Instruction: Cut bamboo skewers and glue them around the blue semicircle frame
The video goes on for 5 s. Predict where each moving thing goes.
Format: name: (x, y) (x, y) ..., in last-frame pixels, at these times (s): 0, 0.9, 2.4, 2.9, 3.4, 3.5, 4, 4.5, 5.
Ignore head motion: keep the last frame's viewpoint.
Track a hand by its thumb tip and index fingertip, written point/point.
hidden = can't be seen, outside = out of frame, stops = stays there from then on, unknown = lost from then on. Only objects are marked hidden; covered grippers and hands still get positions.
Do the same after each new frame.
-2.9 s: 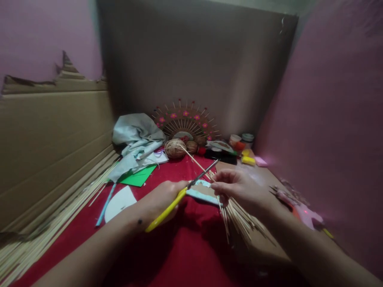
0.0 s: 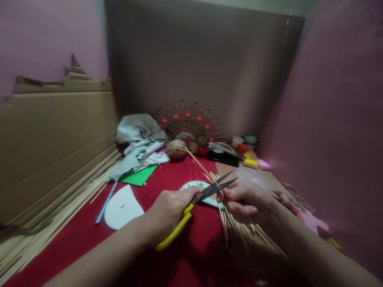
scissors with yellow and red handles: (191, 206) (163, 182) (157, 186) stops
bamboo skewer: (224, 191) (235, 199) (236, 200) (235, 190) (234, 189) (233, 189) (234, 186) (236, 181) (233, 181)
bamboo skewer: hidden hidden hidden hidden hidden (46, 204) (224, 153) (238, 152) (247, 141)
bamboo skewer: hidden hidden hidden hidden hidden (42, 201) (228, 136) (243, 146) (244, 150)
left hand: (191, 210)/(208, 194) (165, 185)/(160, 180) (80, 207)/(78, 211) unknown
right hand: (225, 193)/(220, 199) (217, 184)/(212, 190) (244, 172)/(245, 170) (232, 181)/(230, 188) (233, 180)/(233, 187) (233, 180)/(232, 186) (232, 179)/(231, 179) (233, 176)/(231, 181) (227, 178)/(228, 183)

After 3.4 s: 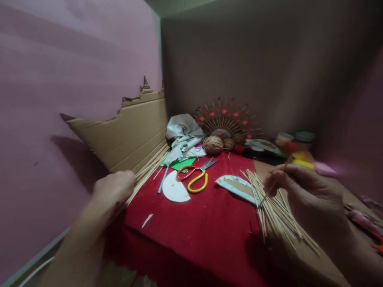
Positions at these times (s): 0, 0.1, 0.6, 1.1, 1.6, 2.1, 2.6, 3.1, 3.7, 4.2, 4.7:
bamboo skewer: (274, 183) (272, 182) (275, 180) (277, 175) (273, 175) (268, 182) (260, 171) (260, 172) (257, 173) (258, 176) (259, 176)
bamboo skewer: hidden (135, 173) (264, 146) (281, 146) (293, 134) (294, 140) (269, 128) (281, 122) (270, 138) (269, 143) (274, 144)
bamboo skewer: hidden (134, 170) (268, 127) (284, 138) (287, 143) (222, 158) (231, 165) stops
right hand: (273, 173)/(272, 180) (273, 174)/(272, 179) (272, 173)/(271, 172) (273, 170)/(271, 174) (266, 171)/(267, 176) (270, 168)/(271, 175) (256, 170)/(258, 173) (256, 171)/(255, 170) (253, 172)/(255, 180) (259, 163)/(253, 159) (259, 166)/(255, 168)

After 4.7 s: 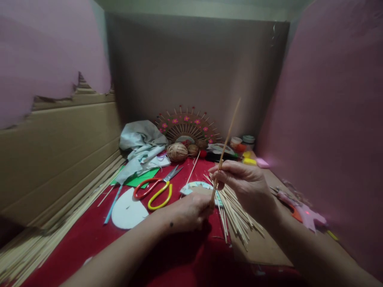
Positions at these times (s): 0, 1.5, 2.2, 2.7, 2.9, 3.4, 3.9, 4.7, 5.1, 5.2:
scissors with yellow and red handles: (159, 187) (174, 183) (188, 198) (194, 202) (195, 201) (190, 208) (177, 192) (182, 199) stops
bamboo skewer: (216, 182) (248, 201) (247, 204) (241, 203) (240, 203) (236, 206) (239, 197) (231, 183) stops
bamboo skewer: (225, 150) (236, 200) (236, 204) (234, 206) (234, 207) (230, 213) (226, 199) (221, 194) (218, 190) (217, 189)
left hand: (208, 214)/(208, 217) (170, 197)/(176, 180) (180, 210)/(189, 190) (187, 217)/(199, 195) (191, 219)/(202, 196) (184, 219)/(195, 215) (178, 207)/(183, 203) (176, 215)/(192, 199) (184, 206)/(196, 193) (180, 207)/(195, 192)
right hand: (213, 173)/(211, 175) (228, 182)/(222, 184) (228, 195)/(219, 196) (226, 202)/(221, 207) (226, 201)/(222, 207) (222, 203)/(216, 208) (218, 168)/(222, 171) (209, 186)/(210, 199) (205, 189)/(208, 194) (208, 188)/(208, 193)

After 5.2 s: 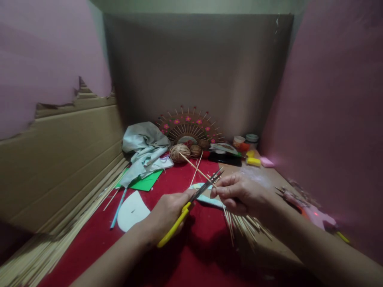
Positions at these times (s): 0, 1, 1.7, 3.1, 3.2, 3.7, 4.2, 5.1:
scissors with yellow and red handles: (189, 203) (191, 203) (190, 205) (162, 191) stops
bamboo skewer: (223, 192) (226, 191) (225, 192) (240, 230) (240, 230) (226, 246) (249, 222) (226, 189)
bamboo skewer: (195, 173) (195, 173) (195, 173) (195, 173) (195, 173) (195, 173) (195, 173) (223, 148)
left hand: (185, 210)/(200, 194) (185, 213)/(194, 199) (185, 213)/(195, 201) (199, 194)/(195, 194) (199, 195)/(194, 194) (198, 193)/(194, 202) unknown
right hand: (214, 192)/(214, 197) (215, 188)/(217, 197) (213, 187)/(214, 195) (207, 205)/(208, 214) (207, 205)/(208, 214) (200, 210)/(204, 222) (227, 174)/(225, 177) (229, 174)/(229, 164)

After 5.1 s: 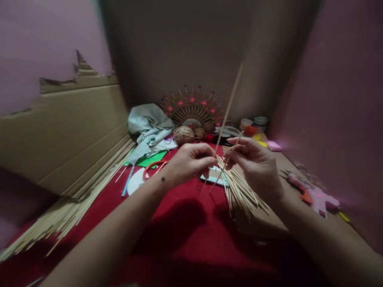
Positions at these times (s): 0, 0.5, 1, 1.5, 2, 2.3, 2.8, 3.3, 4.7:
scissors with yellow and red handles: (157, 167) (157, 167) (157, 167) (157, 167) (157, 167) (157, 167) (157, 167) hidden (195, 168)
bamboo skewer: (225, 165) (220, 165) (221, 159) (218, 157) (222, 150) (220, 154) (216, 154) (227, 182) (239, 171)
bamboo skewer: (224, 124) (236, 118) (239, 106) (234, 113) (230, 125) (227, 131) (222, 131) (227, 183) (234, 173)
left hand: (216, 158)/(215, 160) (220, 168)/(220, 173) (217, 180)/(217, 186) (215, 181)/(213, 187) (211, 183)/(212, 185) (211, 183)/(212, 186) (211, 186)/(214, 183) unknown
right hand: (229, 151)/(230, 140) (222, 156)/(219, 147) (218, 160)/(217, 157) (215, 162)/(217, 162) (218, 155)/(216, 155) (219, 144)/(215, 143) (216, 145)/(214, 148) (216, 168)/(217, 172) (231, 176)/(229, 183)

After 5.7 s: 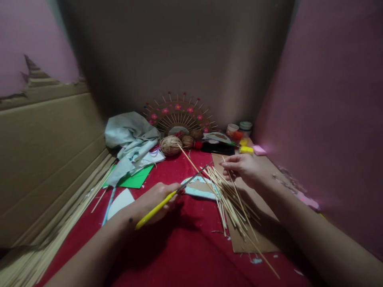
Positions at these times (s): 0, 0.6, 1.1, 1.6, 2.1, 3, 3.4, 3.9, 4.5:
scissors with yellow and red handles: (174, 194) (177, 194) (179, 197) (182, 200) (182, 202) (183, 205) (184, 202) (169, 180) (147, 183)
bamboo skewer: (239, 198) (228, 171) stops
bamboo skewer: (224, 201) (221, 193) (224, 195) (225, 194) (224, 194) (224, 197) (221, 191) (230, 197) (228, 216)
right hand: (219, 165)/(223, 168) (205, 186)/(202, 189) (207, 186)/(204, 192) (208, 183)/(203, 187) (212, 185)/(208, 192) (216, 192)/(214, 199) (210, 182)/(208, 190) (215, 170)/(214, 176) (201, 194)/(198, 201)

